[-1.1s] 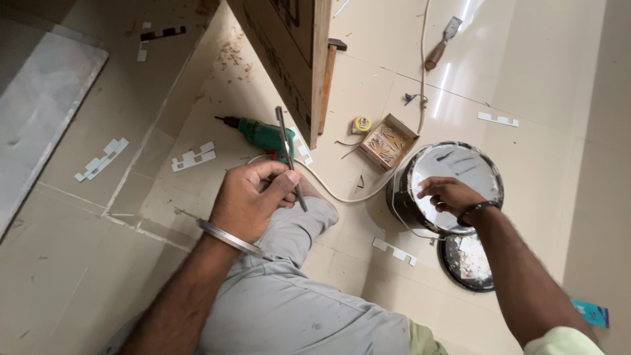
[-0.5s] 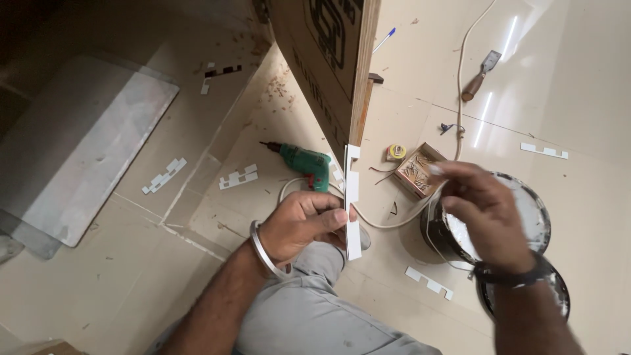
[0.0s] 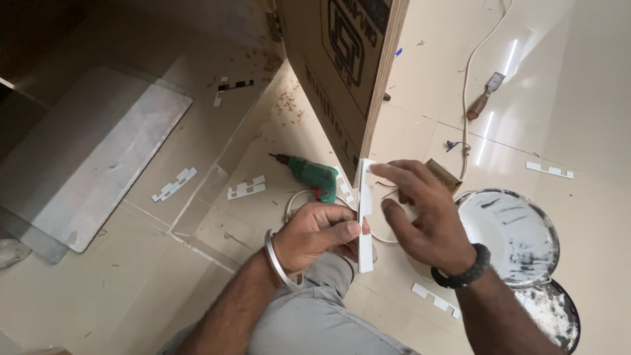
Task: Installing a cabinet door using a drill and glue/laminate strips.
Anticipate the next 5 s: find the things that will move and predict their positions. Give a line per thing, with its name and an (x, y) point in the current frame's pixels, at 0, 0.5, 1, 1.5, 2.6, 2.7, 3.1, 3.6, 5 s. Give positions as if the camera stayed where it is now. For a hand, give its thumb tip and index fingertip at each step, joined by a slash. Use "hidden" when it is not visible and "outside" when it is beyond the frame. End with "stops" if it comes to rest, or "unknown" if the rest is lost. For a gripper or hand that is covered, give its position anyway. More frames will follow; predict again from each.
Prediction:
bunch of notched laminate strips: (365, 215) (359, 212) (353, 200) (349, 200) (364, 210) (362, 208) (358, 206) (366, 212) (359, 189)
single notched laminate strip: (436, 301) (436, 301) hidden hidden hidden hidden hidden (398, 253) (370, 190)
left hand: (355, 224)/(365, 234) (348, 222)/(361, 230) (342, 211)/(357, 216) (340, 211)/(355, 215) (361, 227)/(361, 231) (361, 227)/(362, 230) (359, 223)/(362, 229) (364, 227)/(363, 230) (354, 213)/(355, 206)
right hand: (390, 204)/(378, 166) (383, 231)/(369, 200) (373, 265)/(361, 235) (396, 258)/(387, 233) (428, 303)/(425, 275) (427, 302)/(424, 276) (420, 299)/(423, 275) (403, 221)/(398, 197) (380, 203)/(384, 192)

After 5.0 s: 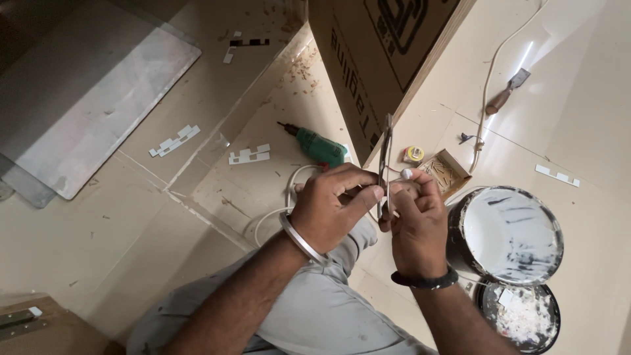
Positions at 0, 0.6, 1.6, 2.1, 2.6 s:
bunch of notched laminate strips: (383, 170) (377, 162) (383, 166) (415, 175) (430, 201)
left hand: (378, 193)/(378, 186) (373, 187)/(373, 182) (379, 191)/(376, 190) (395, 218)/(396, 207) (403, 229)/(406, 217)
right hand: (398, 187)/(404, 176) (389, 203)/(408, 172) (388, 201)/(400, 168) (442, 183)/(487, 132) (444, 211)/(526, 166)

